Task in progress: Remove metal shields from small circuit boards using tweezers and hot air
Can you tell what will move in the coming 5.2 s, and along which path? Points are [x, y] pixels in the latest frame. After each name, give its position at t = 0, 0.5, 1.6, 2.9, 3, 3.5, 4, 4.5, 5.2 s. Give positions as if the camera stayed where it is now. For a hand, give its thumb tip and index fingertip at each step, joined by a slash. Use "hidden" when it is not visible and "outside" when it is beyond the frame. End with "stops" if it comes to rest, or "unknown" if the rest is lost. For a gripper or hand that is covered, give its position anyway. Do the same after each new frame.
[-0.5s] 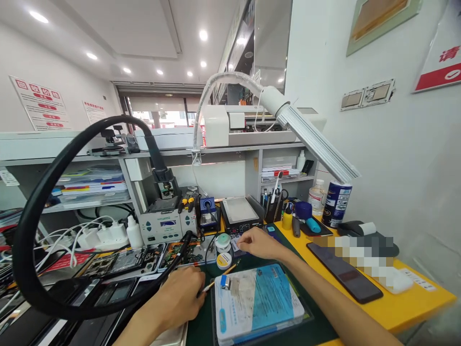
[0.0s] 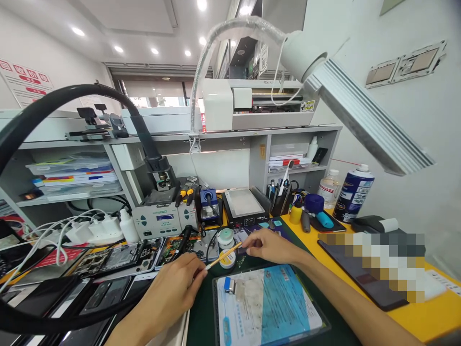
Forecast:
gold-handled craft knife: [222, 256] [221, 256] [224, 255] [261, 237] [260, 240] [261, 256] [253, 273] [249, 274] [250, 268]
small green circuit board: hidden hidden [242, 293] [243, 297] [243, 297] [243, 297] [243, 297] [243, 297] [239, 283]
small blue-tipped connector piece: [229, 285] [229, 285] [229, 285] [229, 285] [229, 285] [229, 285] [230, 282] [228, 275] [230, 278]
left hand: [203, 267]/[204, 276] [205, 271]/[206, 274] [202, 271]/[204, 273] [225, 292]/[232, 277] [226, 293]/[232, 281] [219, 288]/[234, 270] [229, 290]/[231, 281] [225, 282]/[228, 275] [230, 287]/[236, 281]
right hand: [248, 251]/[242, 251] [246, 267]/[245, 262] [251, 302]/[253, 294] [250, 232]/[259, 240] [246, 238]/[257, 244] [248, 274]/[258, 276] [256, 300]/[268, 293] [258, 302]/[260, 299] [253, 287]/[252, 286]

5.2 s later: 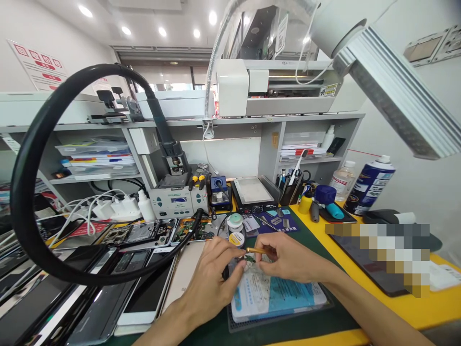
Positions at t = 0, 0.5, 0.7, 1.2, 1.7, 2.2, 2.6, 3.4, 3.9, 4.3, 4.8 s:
gold-handled craft knife: [257, 251] [259, 245] [266, 246] [272, 274] [274, 284] [272, 282] [272, 288] [273, 279] [275, 271] stops
small green circuit board: [250, 259] [249, 259] [249, 262] [245, 253] [243, 255] [243, 257] [242, 258] [244, 252] stops
left hand: [242, 263]/[247, 258] [237, 265]/[245, 262] [235, 265]/[245, 261] [235, 262]/[241, 260] [234, 265]/[241, 265] [233, 265]/[240, 267] [234, 267]/[240, 267] [233, 263]/[240, 264] [233, 263]/[239, 263] [234, 261]/[239, 260] [236, 263]/[237, 255]
right hand: [262, 265]/[262, 264] [252, 259]/[248, 253] [252, 266]/[251, 262] [256, 256]/[251, 254] [261, 256]/[253, 253] [257, 255]/[251, 247] [262, 253]/[251, 255] [256, 252]/[252, 245] [256, 254]/[251, 246] [256, 256]/[249, 250] [254, 259]/[247, 252]

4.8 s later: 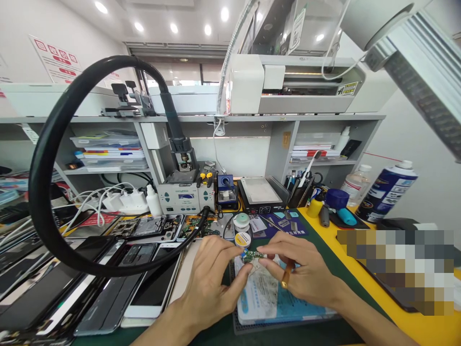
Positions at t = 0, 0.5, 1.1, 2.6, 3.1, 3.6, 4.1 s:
gold-handled craft knife: [287, 275] [285, 278] [290, 255] [247, 236] [266, 226] stops
small green circuit board: [253, 256] [252, 257] [252, 257] [217, 236] [245, 266] stops
small silver metal shield: hidden hidden hidden [251, 267] [260, 258] [260, 258] [261, 262]
left hand: [245, 265]/[247, 256] [245, 265]/[250, 253] [243, 265]/[250, 254] [215, 242]/[217, 238] [238, 274]/[242, 270] [241, 273]/[245, 268] [241, 274]/[245, 268]
right hand: [265, 262]/[257, 254] [264, 262]/[257, 253] [271, 259]/[262, 246] [241, 263]/[248, 261] [253, 242]/[262, 245] [254, 242]/[257, 237] [255, 247]/[256, 240]

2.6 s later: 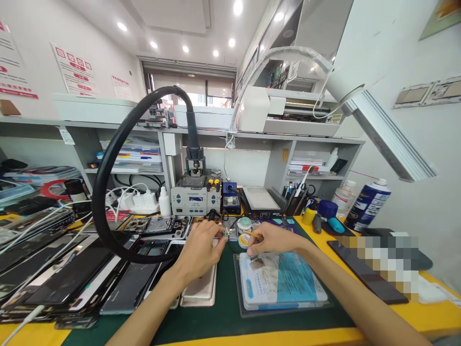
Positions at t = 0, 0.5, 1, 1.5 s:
gold-handled craft knife: [252, 234] [269, 226] stops
small green circuit board: [226, 234] [250, 260] stops
small silver metal shield: [256, 260] [263, 253] [263, 253] [264, 256]
left hand: [224, 238]/[226, 235] [245, 266]/[248, 263] stops
right hand: [248, 256]/[253, 256] [258, 239]/[265, 243] [259, 239]/[260, 236] [260, 242]/[259, 238]

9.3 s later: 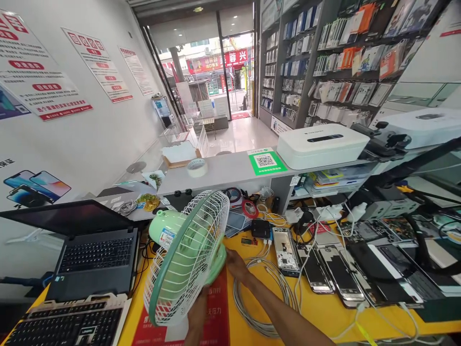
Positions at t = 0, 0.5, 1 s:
right hand: [221, 254]/[222, 248] [218, 256]/[219, 249] [223, 267]/[224, 261]

